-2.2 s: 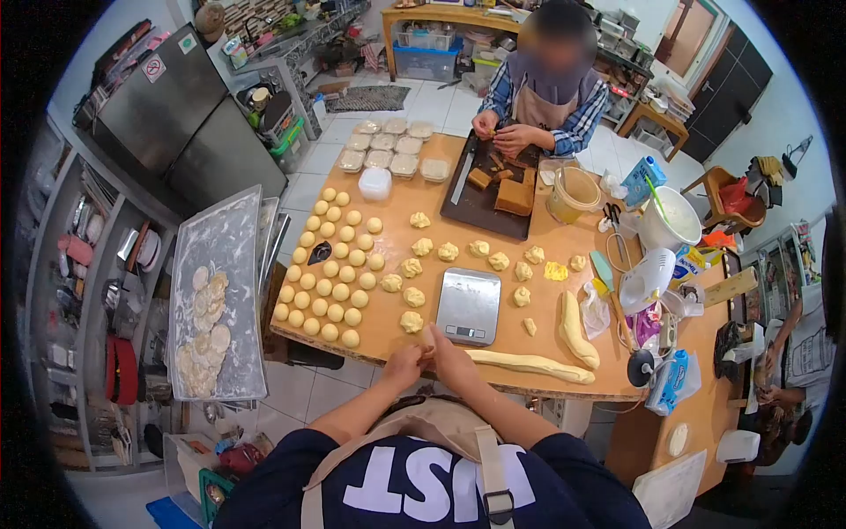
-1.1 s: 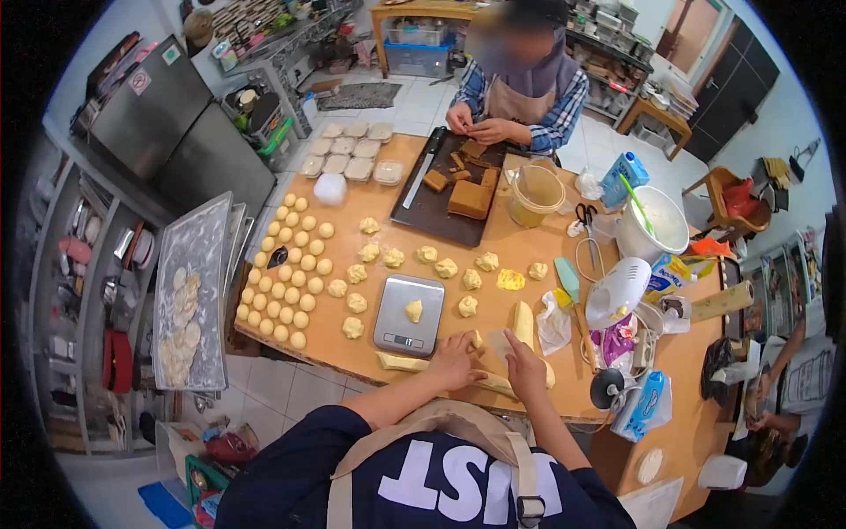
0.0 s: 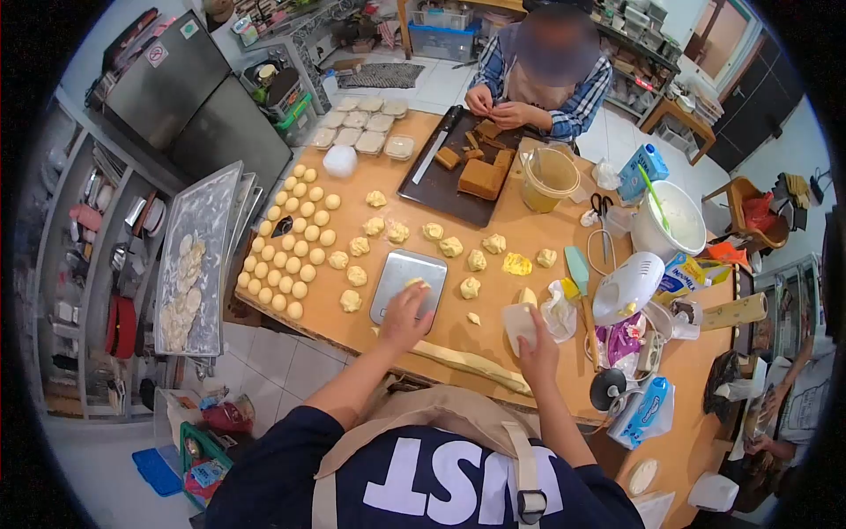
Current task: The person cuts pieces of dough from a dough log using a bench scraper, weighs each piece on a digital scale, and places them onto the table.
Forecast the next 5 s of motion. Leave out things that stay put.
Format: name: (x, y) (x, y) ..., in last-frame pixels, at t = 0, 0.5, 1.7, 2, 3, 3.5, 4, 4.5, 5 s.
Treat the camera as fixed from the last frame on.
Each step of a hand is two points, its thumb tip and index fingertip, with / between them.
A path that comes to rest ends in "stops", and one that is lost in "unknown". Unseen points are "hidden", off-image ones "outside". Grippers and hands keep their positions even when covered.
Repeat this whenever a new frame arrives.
white plastic bench scraper: (520, 327) (501, 326) (511, 328) (512, 342) (499, 307) (518, 317) (515, 326) (516, 326) (497, 327)
left hand: (433, 317)/(427, 291) (426, 317)/(414, 286) (409, 296)/(409, 277) (463, 321)/(465, 315) (426, 293)/(420, 280) (411, 284)/(391, 265) (359, 269)/(352, 256) (411, 299)/(415, 267) (423, 289)/(408, 270)
right hand: (522, 340)/(534, 306) (505, 340)/(515, 305) (518, 343)/(527, 306) (518, 355)/(528, 319) (503, 321)/(514, 285) (523, 332)/(537, 296) (518, 340)/(532, 304) (519, 344)/(533, 306) (503, 343)/(510, 306)

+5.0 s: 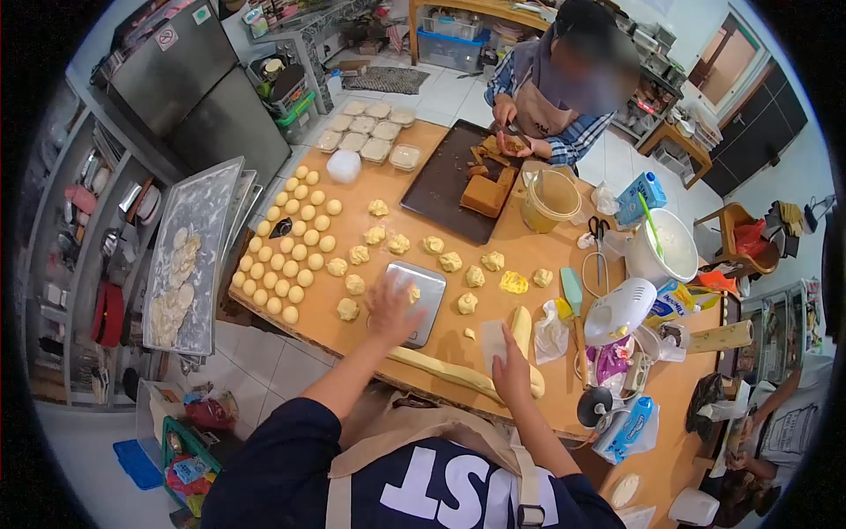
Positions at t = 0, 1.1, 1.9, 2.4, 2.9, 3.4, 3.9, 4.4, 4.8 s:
white plastic bench scraper: (493, 344) (468, 324) (483, 335) (501, 341) (510, 348) (548, 345) (483, 351) (406, 353) (397, 353)
pale dough piece: (412, 294) (412, 294) (412, 294) (412, 294) (412, 294) (409, 291) (371, 297) (329, 303) (329, 303)
left hand: (422, 303)/(409, 283) (464, 367)/(459, 337) (420, 324)/(413, 295) (404, 293)/(384, 258) (404, 307)/(390, 266) (414, 294)/(419, 279) (327, 305)/(326, 303) (380, 363)/(387, 342) (378, 362)/(385, 352)
right hand: (498, 360)/(507, 325) (475, 344)/(476, 309) (489, 353)/(498, 319) (501, 356)/(516, 322) (514, 356)/(531, 324) (556, 344)/(552, 339) (541, 327)/(533, 300) (412, 365)/(422, 333) (403, 374)/(409, 344)

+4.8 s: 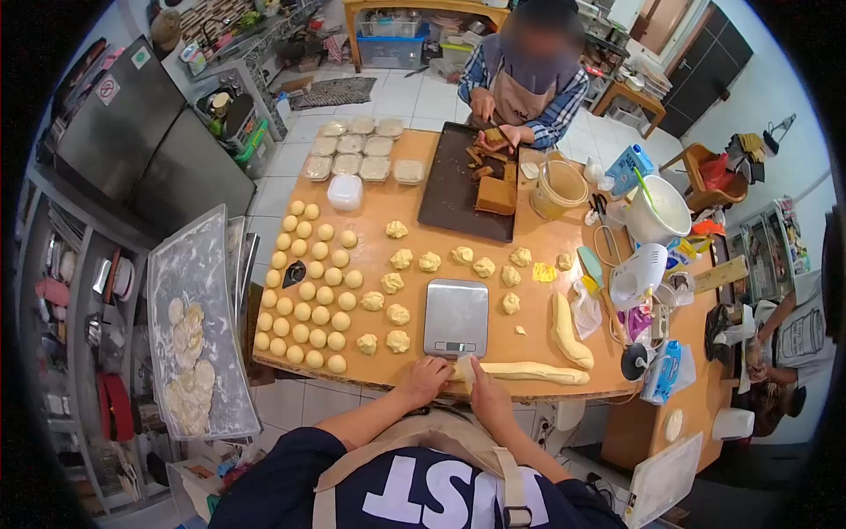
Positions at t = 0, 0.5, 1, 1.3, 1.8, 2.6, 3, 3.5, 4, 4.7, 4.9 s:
white plastic bench scraper: (465, 370) (496, 363) (538, 374) (522, 364) (529, 358) (589, 365) (581, 347) (538, 330) (510, 371) (476, 380) (528, 363)
long thin dough log: (516, 372) (526, 372) (526, 372) (526, 372) (526, 372) (526, 372) (526, 372) (526, 372) (536, 370) (549, 373) (549, 373)
pale dough piece: hidden (434, 344) (461, 319) (461, 319) (461, 319) (543, 303) stops
pale dough piece: hidden hidden hidden hidden hidden hidden hidden hidden hidden (457, 372) (445, 322)
left hand: (444, 384)/(450, 372) (427, 356)/(425, 334) (457, 301)/(449, 270) (422, 328)/(420, 311) (451, 343)/(448, 307) (541, 317)/(543, 295) (525, 339)/(529, 324) (517, 338)/(521, 333) (471, 375)/(473, 366) (449, 378)/(455, 358) (441, 331)/(441, 310)
right hand: (476, 387)/(475, 358) (497, 372)/(519, 345) (536, 383)/(563, 360) (524, 377)/(541, 346) (530, 371)/(547, 340) (589, 378)/(605, 350) (583, 359)/(595, 330) (547, 344)/(547, 312) (515, 381)/(522, 349) (481, 387)/(498, 360) (524, 372)/(550, 351)

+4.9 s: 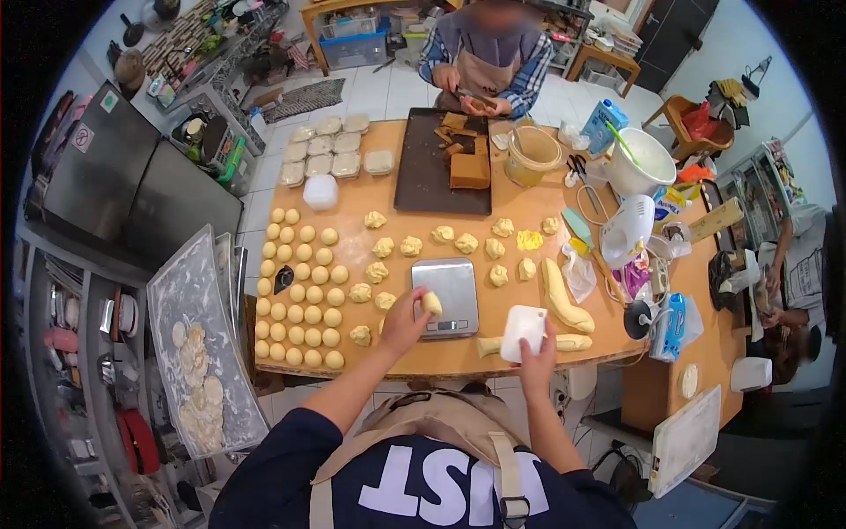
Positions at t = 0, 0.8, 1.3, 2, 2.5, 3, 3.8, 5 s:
white plastic bench scraper: (524, 333) (517, 342) (497, 349) (527, 340) (534, 352) (560, 316) (603, 295) (494, 344)
pale dough piece: (431, 303) (446, 288) stops
left hand: (429, 312)/(425, 291) (455, 344)/(463, 327) (480, 392)/(485, 354) (452, 330)/(447, 299) (454, 327)/(446, 295) (453, 252)/(450, 241) (522, 250)/(515, 240) (478, 350)/(480, 349)
right hand: (521, 343)/(544, 319) (522, 353)/(533, 322) (503, 365)/(509, 334) (527, 352)/(547, 325) (533, 361)/(556, 334) (561, 327)/(577, 300) (605, 305)/(612, 278) (499, 363)/(505, 333)

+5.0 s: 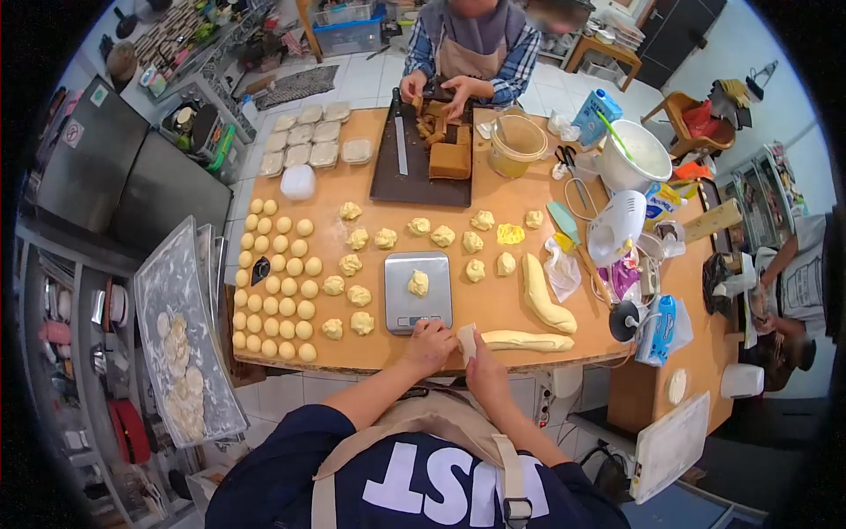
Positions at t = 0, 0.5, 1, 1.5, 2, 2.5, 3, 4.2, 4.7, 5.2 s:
white plastic bench scraper: (467, 343) (516, 341) (513, 347) (507, 347) (516, 349) (522, 344) (546, 327) (530, 333) (519, 340) (500, 338)
pale dough piece: (419, 282) (419, 282) (418, 283) (418, 283) (418, 283) (422, 281) (502, 296) stops
left hand: (451, 348)/(453, 347) (418, 307)/(416, 286) (401, 266)/(384, 240) (398, 284)/(381, 249) (411, 284)/(395, 251) (419, 293)/(423, 270) (501, 312)/(507, 287) (424, 307)/(419, 276) (370, 270)/(352, 244) (431, 350)/(439, 324)
right hand: (471, 362)/(479, 331) (514, 351)/(538, 327) (513, 357)/(536, 332) (508, 358)/(529, 332) (518, 360)/(540, 334) (522, 355)/(543, 330) (547, 337)/(568, 312) (524, 345)/(553, 320) (517, 353)/(540, 327) (506, 353)/(515, 325)

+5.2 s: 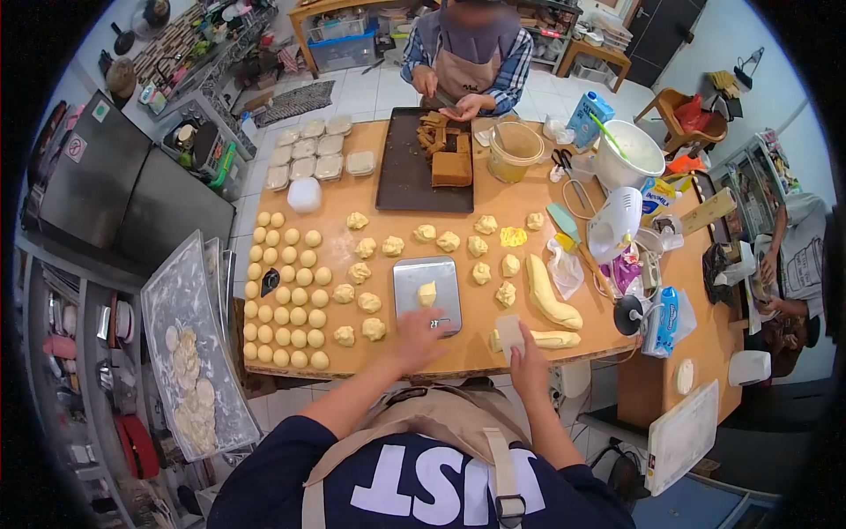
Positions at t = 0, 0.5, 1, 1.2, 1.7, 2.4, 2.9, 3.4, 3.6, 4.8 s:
white plastic bench scraper: (509, 336) (499, 337) (499, 316) (508, 313) (533, 330) (522, 324) (531, 334) (537, 339) (535, 336) (551, 326)
long thin dough log: (539, 340) (549, 336) (564, 336) stops
pale dough piece: (427, 294) (427, 294) (427, 294) (427, 294) (434, 295) (431, 293) (431, 296) (430, 290) (430, 290) (489, 304)
left hand: (442, 352)/(449, 325) (485, 381)/(488, 359) (448, 317)/(444, 307) (442, 312)/(440, 299) (435, 291)/(436, 286) (379, 279)/(360, 249) (421, 312)/(426, 291) (428, 267)/(409, 240) (396, 246)/(383, 232) (486, 316)/(491, 300)
right hand: (515, 351)/(523, 323) (505, 350)/(513, 320) (500, 326)/(521, 298) (508, 322)/(528, 295) (532, 340)/(554, 315) (522, 336)/(542, 310) (530, 342)/(553, 318) (537, 348)/(560, 324) (534, 345)/(558, 322) (553, 336)/(571, 310)

